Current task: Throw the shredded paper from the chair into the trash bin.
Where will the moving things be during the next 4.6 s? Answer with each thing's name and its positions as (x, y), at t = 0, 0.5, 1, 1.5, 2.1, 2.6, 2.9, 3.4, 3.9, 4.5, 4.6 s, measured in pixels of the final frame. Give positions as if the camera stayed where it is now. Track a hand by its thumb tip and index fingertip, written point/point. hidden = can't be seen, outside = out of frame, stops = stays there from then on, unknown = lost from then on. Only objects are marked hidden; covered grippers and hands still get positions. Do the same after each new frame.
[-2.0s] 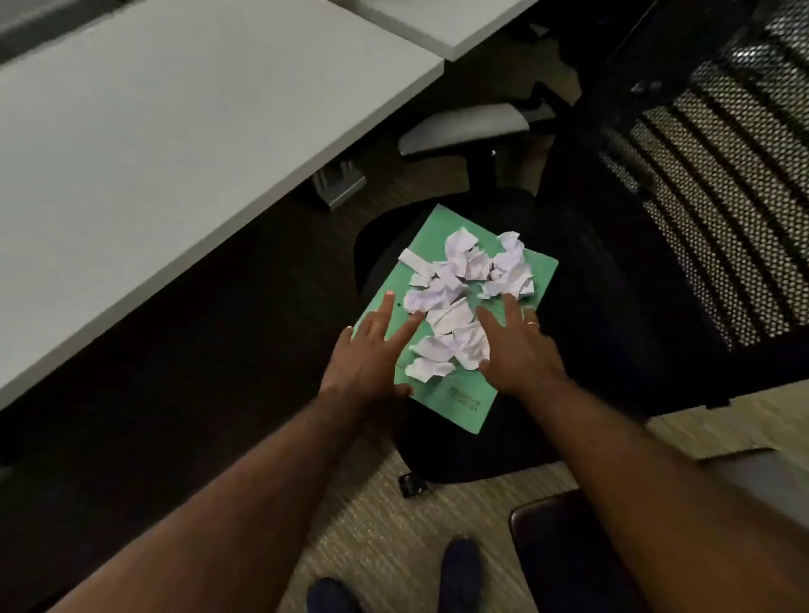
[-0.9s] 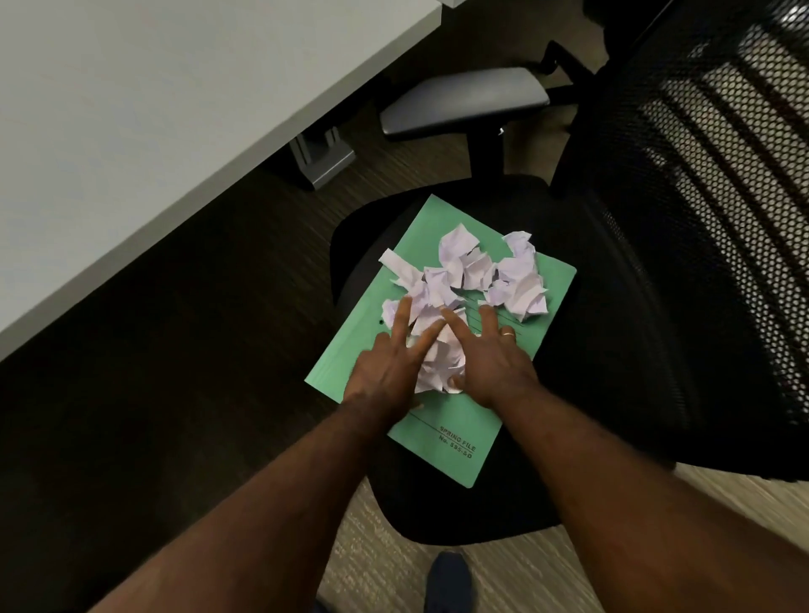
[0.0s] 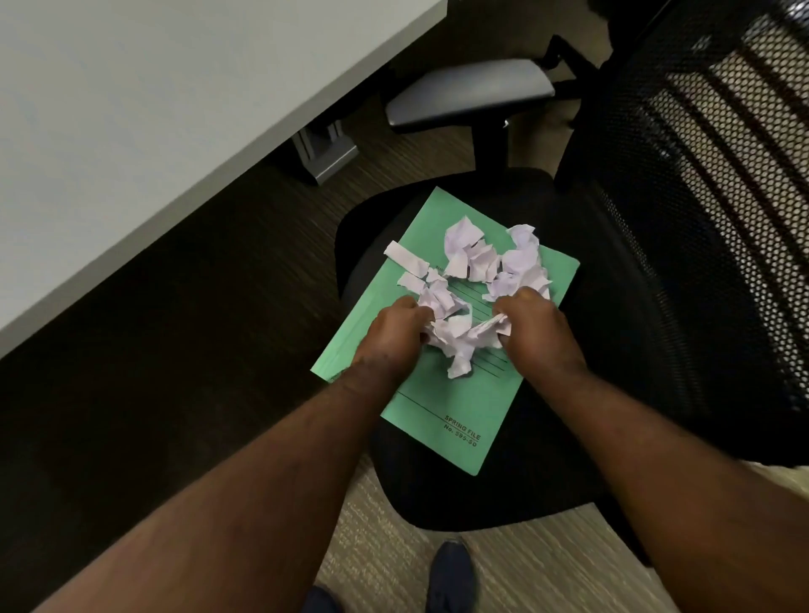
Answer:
crumpled paper scraps: (445, 335) (386, 328) (173, 387) outside outside outside hidden hidden hidden hidden hidden
crumpled paper scraps: (487, 331) (487, 290) (269, 346) (34, 532) outside outside hidden hidden hidden hidden hidden
left hand: (423, 335)/(430, 324) (367, 333)/(371, 320) (149, 399)/(157, 378) outside outside outside outside (38, 559)/outside (326, 414)/(288, 322) (418, 315)/(418, 246) (428, 304)/(429, 245)
right hand: (513, 324)/(499, 312) (513, 287)/(505, 276) (293, 348)/(289, 339) (68, 515)/(41, 509) outside outside outside (75, 564)/(80, 446) (391, 386)/(420, 295) (426, 338)/(462, 275) (421, 331)/(458, 275)

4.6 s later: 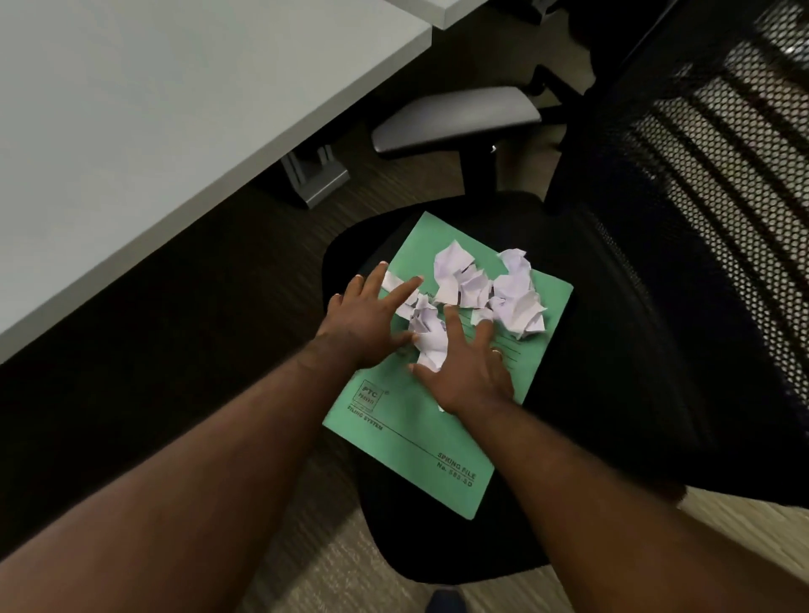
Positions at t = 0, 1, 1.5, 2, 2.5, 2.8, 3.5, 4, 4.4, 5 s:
crumpled paper scraps: (402, 294) (422, 329) (417, 315) (306, 351) (45, 539) outside outside hidden hidden hidden
crumpled paper scraps: (430, 336) (437, 341) (444, 329) (376, 347) (90, 512) outside outside hidden hidden hidden
left hand: (418, 333)/(418, 272) (420, 338)/(424, 319) (417, 327)/(411, 306) (295, 372)/(281, 355) (12, 580)/(1, 554) outside outside outside outside (301, 445)/(264, 354)
right hand: (411, 362)/(449, 302) (456, 343)/(449, 330) (474, 325)/(462, 322) (403, 343)/(396, 344) (112, 503)/(119, 502) outside outside outside (31, 584)/(29, 493) (338, 395)/(352, 321)

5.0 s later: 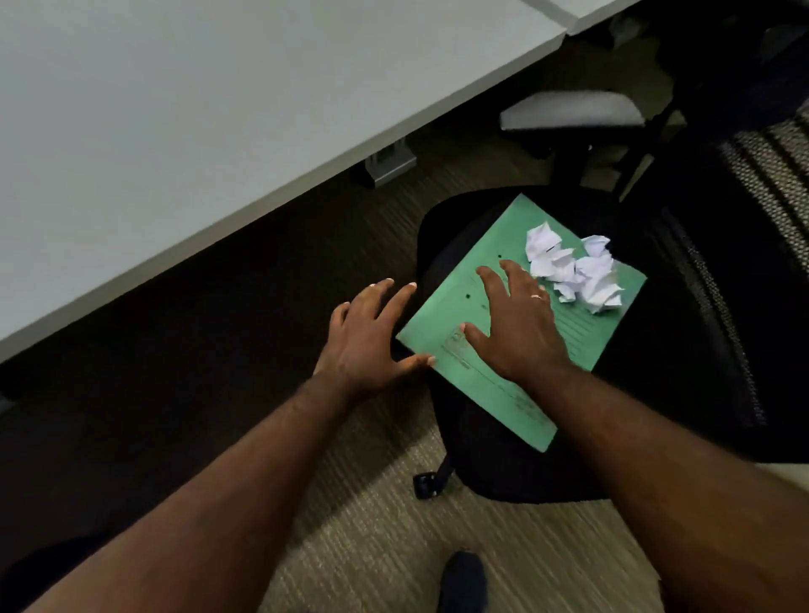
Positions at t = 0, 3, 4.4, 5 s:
crumpled paper scraps: (549, 253) (437, 284) outside outside
crumpled paper scraps: (597, 276) (504, 277) outside outside
left hand: (433, 354)/(409, 277) (442, 313)/(442, 311) outside outside
right hand: (464, 321)/(484, 262) (492, 298)/(499, 275) outside outside

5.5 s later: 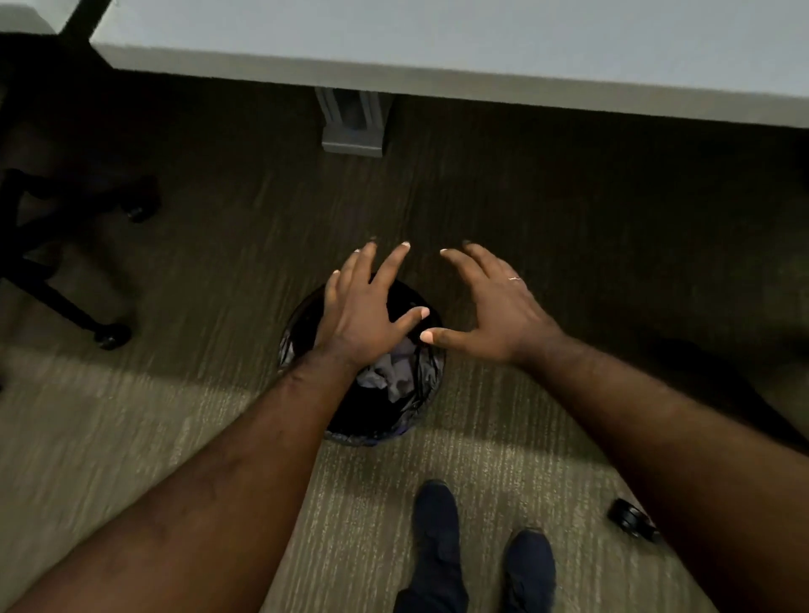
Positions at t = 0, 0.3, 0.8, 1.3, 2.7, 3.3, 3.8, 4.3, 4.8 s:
small paper scrap: hidden hidden outside hidden outside outside (511, 285) (360, 335) hidden
small paper scrap: hidden hidden outside hidden outside outside (628, 291) (390, 325) hidden
left hand: (422, 306)/(401, 239) (554, 291)/(538, 218) outside outside outside (747, 310)/(758, 298) (478, 288)/(482, 276) (359, 345)/(344, 308) (442, 324)/(408, 251)
right hand: (424, 331)/(446, 245) (600, 310)/(633, 238) outside outside outside outside (581, 287)/(576, 277) (405, 351)/(387, 304) (503, 327)/(511, 249)

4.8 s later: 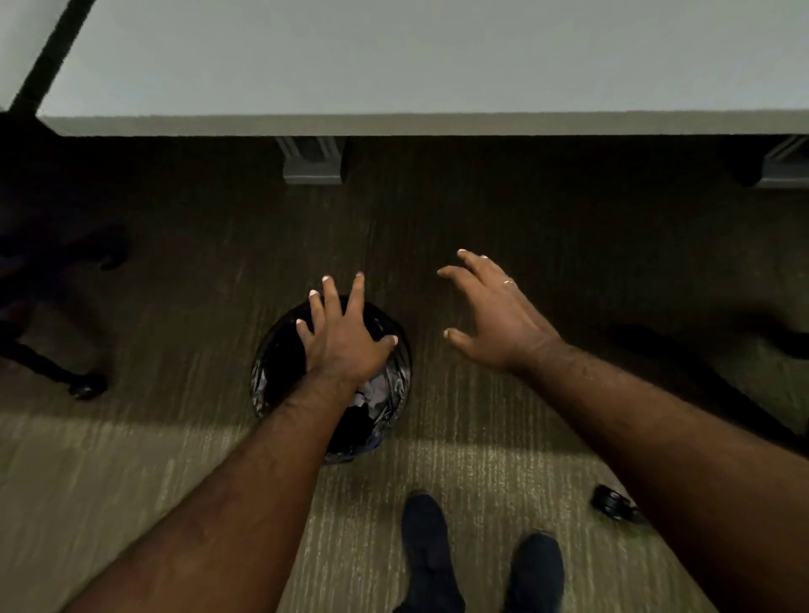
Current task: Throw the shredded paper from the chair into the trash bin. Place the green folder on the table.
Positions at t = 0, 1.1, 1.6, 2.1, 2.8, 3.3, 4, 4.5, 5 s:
left hand: (394, 334)/(355, 270) outside outside outside outside outside unknown
right hand: (443, 330)/(442, 259) outside outside outside outside unknown

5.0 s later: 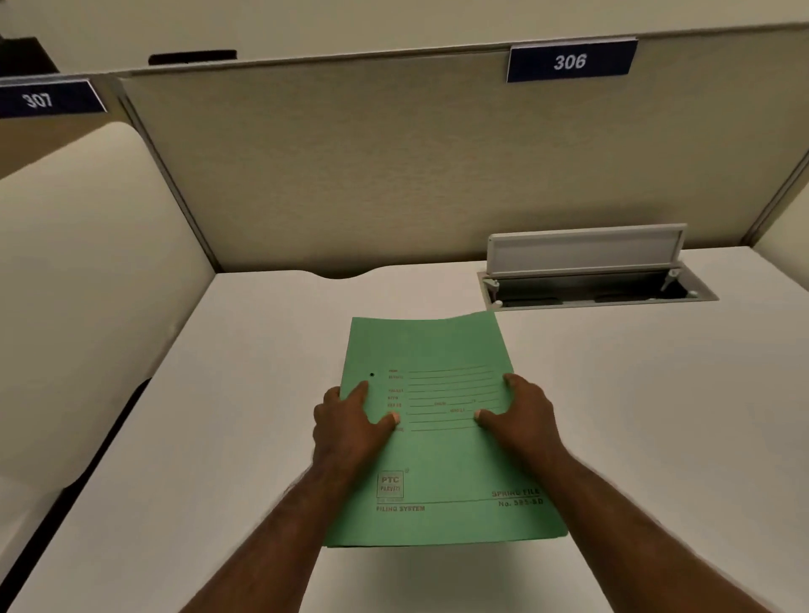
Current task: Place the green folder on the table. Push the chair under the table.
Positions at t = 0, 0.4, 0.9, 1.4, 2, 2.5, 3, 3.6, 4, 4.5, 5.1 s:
green folder: (439, 423) (425, 370) (424, 348) (421, 340) (424, 320) (424, 320) (424, 320) (424, 320) (424, 320) (424, 320) hidden
left hand: (395, 408)/(359, 374) (399, 366)/(370, 333) (399, 346)/(374, 321) (399, 348)/(370, 314) (443, 456)/(386, 382) outside unknown
right hand: (477, 412)/(506, 375) (448, 371)/(470, 346) (441, 346)/(461, 325) (446, 337)/(468, 307) (526, 454)/(562, 377) outside unknown

